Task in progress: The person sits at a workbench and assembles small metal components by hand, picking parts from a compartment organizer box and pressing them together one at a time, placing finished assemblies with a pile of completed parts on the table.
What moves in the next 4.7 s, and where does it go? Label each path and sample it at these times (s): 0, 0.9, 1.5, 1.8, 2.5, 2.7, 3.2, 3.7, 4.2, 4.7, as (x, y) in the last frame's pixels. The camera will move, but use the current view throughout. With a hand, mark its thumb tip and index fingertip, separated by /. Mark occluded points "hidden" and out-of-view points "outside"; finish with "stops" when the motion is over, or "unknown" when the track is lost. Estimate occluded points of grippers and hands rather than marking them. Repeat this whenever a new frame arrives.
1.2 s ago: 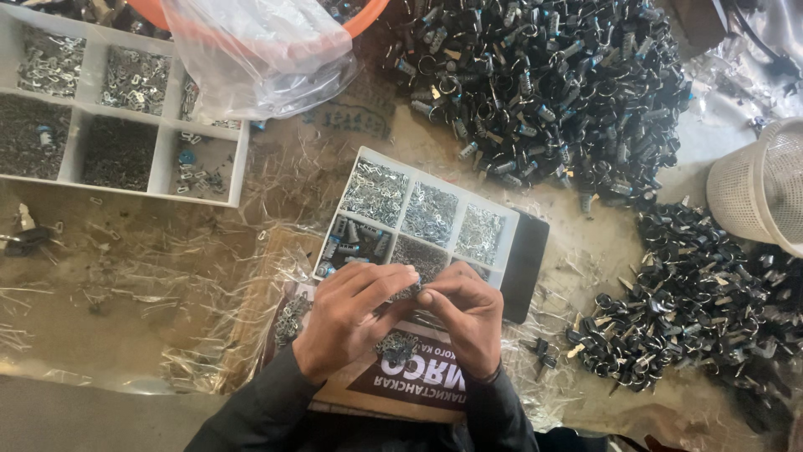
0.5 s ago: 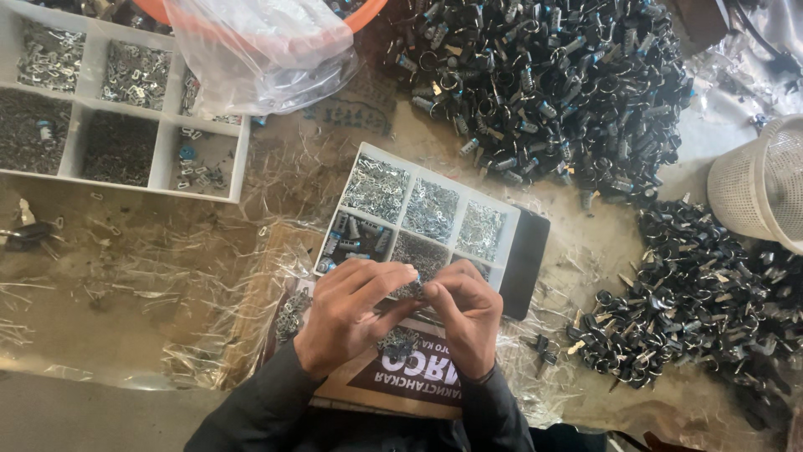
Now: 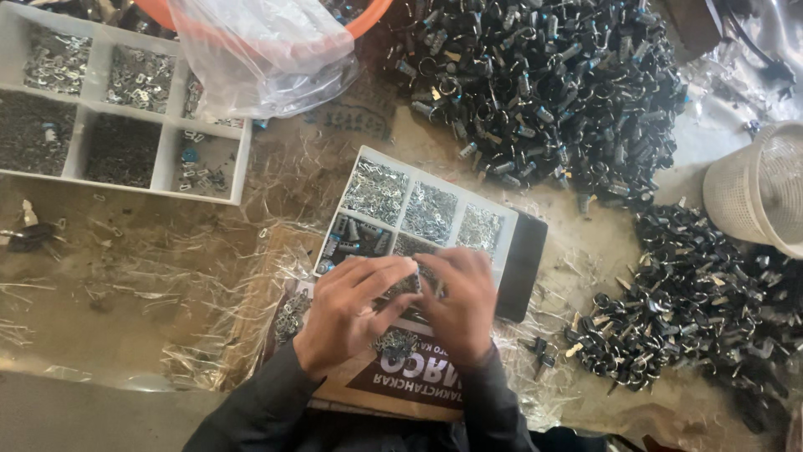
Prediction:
right hand: (422, 280)/(428, 263) (424, 279)/(421, 279) (430, 283)/(428, 285) (425, 275)/(429, 260) (427, 283)/(428, 272) (428, 287)/(428, 274) (429, 279)/(435, 270) (424, 285)/(426, 270) (426, 289)/(440, 254) (425, 266)/(426, 255)

